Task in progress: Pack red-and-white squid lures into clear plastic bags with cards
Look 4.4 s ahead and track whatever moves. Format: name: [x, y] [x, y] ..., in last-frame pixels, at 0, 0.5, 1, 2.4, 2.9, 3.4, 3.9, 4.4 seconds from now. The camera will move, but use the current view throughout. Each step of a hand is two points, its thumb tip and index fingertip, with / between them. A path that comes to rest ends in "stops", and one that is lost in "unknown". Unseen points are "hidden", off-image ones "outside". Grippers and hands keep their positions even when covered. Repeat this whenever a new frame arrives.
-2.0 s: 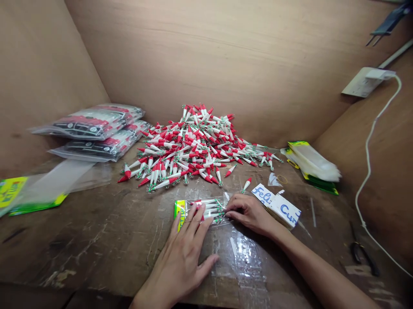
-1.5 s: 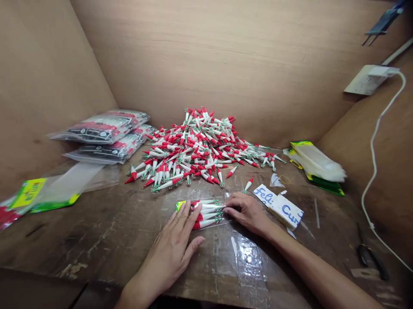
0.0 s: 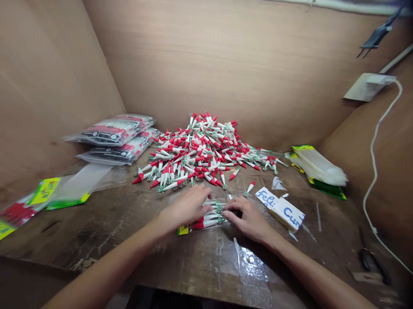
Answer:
clear bag of squid lures with yellow header: [203, 219] [213, 232] [225, 228] [225, 242] [223, 243] [225, 239] [226, 238] [222, 243]
left hand: [211, 206]/[212, 202] [232, 197]/[225, 201] [230, 195]/[229, 196] [228, 195]/[228, 205] [230, 210]/[226, 208] unknown
right hand: [226, 210]/[223, 214] [234, 203]/[232, 203] [234, 199]/[230, 203] [232, 204]/[232, 207] [230, 211]/[230, 209] [231, 207]/[231, 210] [228, 201]/[223, 198] [228, 193]/[226, 195]

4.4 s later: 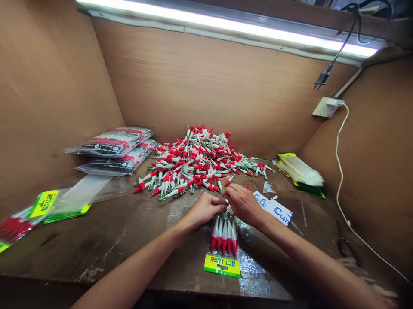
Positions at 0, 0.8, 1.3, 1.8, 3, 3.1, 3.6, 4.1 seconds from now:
clear bag of squid lures with yellow header: [223, 241] [224, 252] [231, 236] [231, 234] [227, 242] [227, 240] [230, 238] [231, 240]
left hand: [229, 208]/[228, 213] [237, 216]/[233, 218] [232, 203]/[231, 202] [232, 202]/[231, 202] [227, 224]/[231, 208] [226, 223]/[231, 204] [242, 265]/[239, 234] [227, 247]/[234, 226]
right hand: [227, 196]/[225, 198] [245, 195]/[242, 197] unknown

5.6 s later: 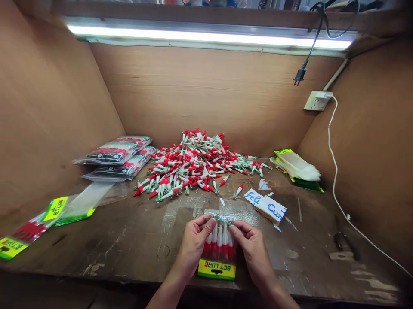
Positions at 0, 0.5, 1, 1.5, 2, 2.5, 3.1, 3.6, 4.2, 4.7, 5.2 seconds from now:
white card holder with blue lettering: [265, 205] [265, 205] [260, 195] [217, 192] [211, 214] [217, 209] [218, 210] [218, 210] [218, 210] [218, 210] [220, 206]
right hand: [230, 227]/[226, 225] [267, 222]/[264, 205] [262, 210]/[272, 184] [230, 204]/[227, 189] [246, 193]/[237, 182] [245, 193]/[243, 192] [248, 195]/[244, 195] [245, 197]/[242, 192] [243, 193]/[239, 188] [244, 191]/[239, 189] [241, 193]/[235, 192]

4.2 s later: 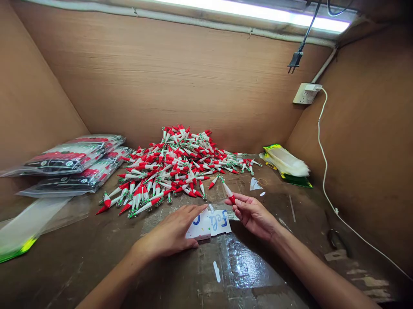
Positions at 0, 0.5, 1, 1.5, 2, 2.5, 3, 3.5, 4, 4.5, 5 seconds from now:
red-and-white squid lure: [228, 191] [224, 192] [221, 197] [211, 207] [213, 202] [222, 220] [223, 215] [225, 207] [218, 219] [213, 242] [213, 242]
red-and-white squid lure: [214, 182] [214, 182] [214, 182] [214, 182] [214, 182] [214, 182] [214, 182] [214, 182] [214, 182] [211, 185] [228, 212]
left hand: [195, 245]/[208, 208] [195, 243]/[209, 208] [209, 228]/[209, 202] [213, 212]/[218, 209] [210, 215]/[210, 211] [199, 244]/[203, 207] [196, 244]/[201, 207] [193, 243]/[200, 208] [197, 242]/[203, 206] [195, 250]/[206, 211] [198, 250]/[206, 212]
right hand: [236, 202]/[231, 195] [236, 199]/[230, 196] [233, 202]/[226, 200] [220, 219]/[215, 214] [225, 210]/[220, 218] [237, 218]/[237, 223] [237, 215]/[234, 217] [239, 207]/[238, 209] [228, 219]/[228, 221] [220, 186]/[209, 181] [228, 212]/[229, 206]

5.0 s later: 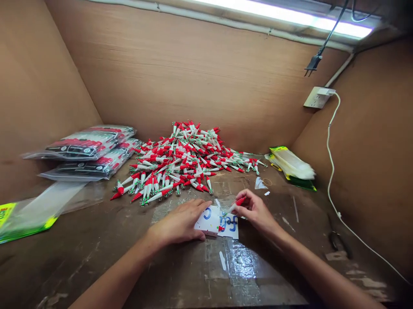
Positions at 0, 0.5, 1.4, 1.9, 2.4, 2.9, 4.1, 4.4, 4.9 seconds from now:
red-and-white squid lure: [235, 206] [223, 222] [219, 228] stops
stack of empty clear bags with yellow-green headers: [39, 209] [39, 209] [39, 209] [101, 191] [162, 173] [281, 174] [278, 193] stops
red-and-white squid lure: hidden hidden hidden hidden hidden hidden hidden [191, 125] [219, 165]
left hand: [206, 238]/[214, 205] [205, 238]/[213, 205] [85, 225]/[88, 198] unknown
right hand: [235, 206]/[236, 201] [229, 223]/[224, 221] [238, 215]/[233, 203] [239, 214]/[233, 205] [233, 227]/[229, 190] [276, 181]/[272, 176] [204, 132]/[203, 132] [194, 128]/[193, 131] [225, 169]/[221, 166]

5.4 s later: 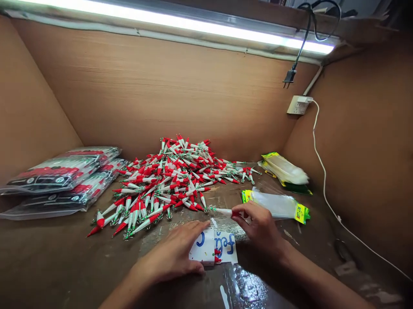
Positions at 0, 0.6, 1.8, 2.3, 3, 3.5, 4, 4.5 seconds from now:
red-and-white squid lure: [224, 211] [226, 212] [232, 206] [227, 225] [219, 240] [219, 243] [218, 247] [218, 247]
right hand: [236, 216]/[233, 215] [242, 219]/[237, 215] [247, 202]/[245, 213] [234, 213]/[240, 225] [222, 241]/[221, 241] [222, 244]/[219, 246] [187, 191]/[188, 192] [175, 183]/[180, 183]

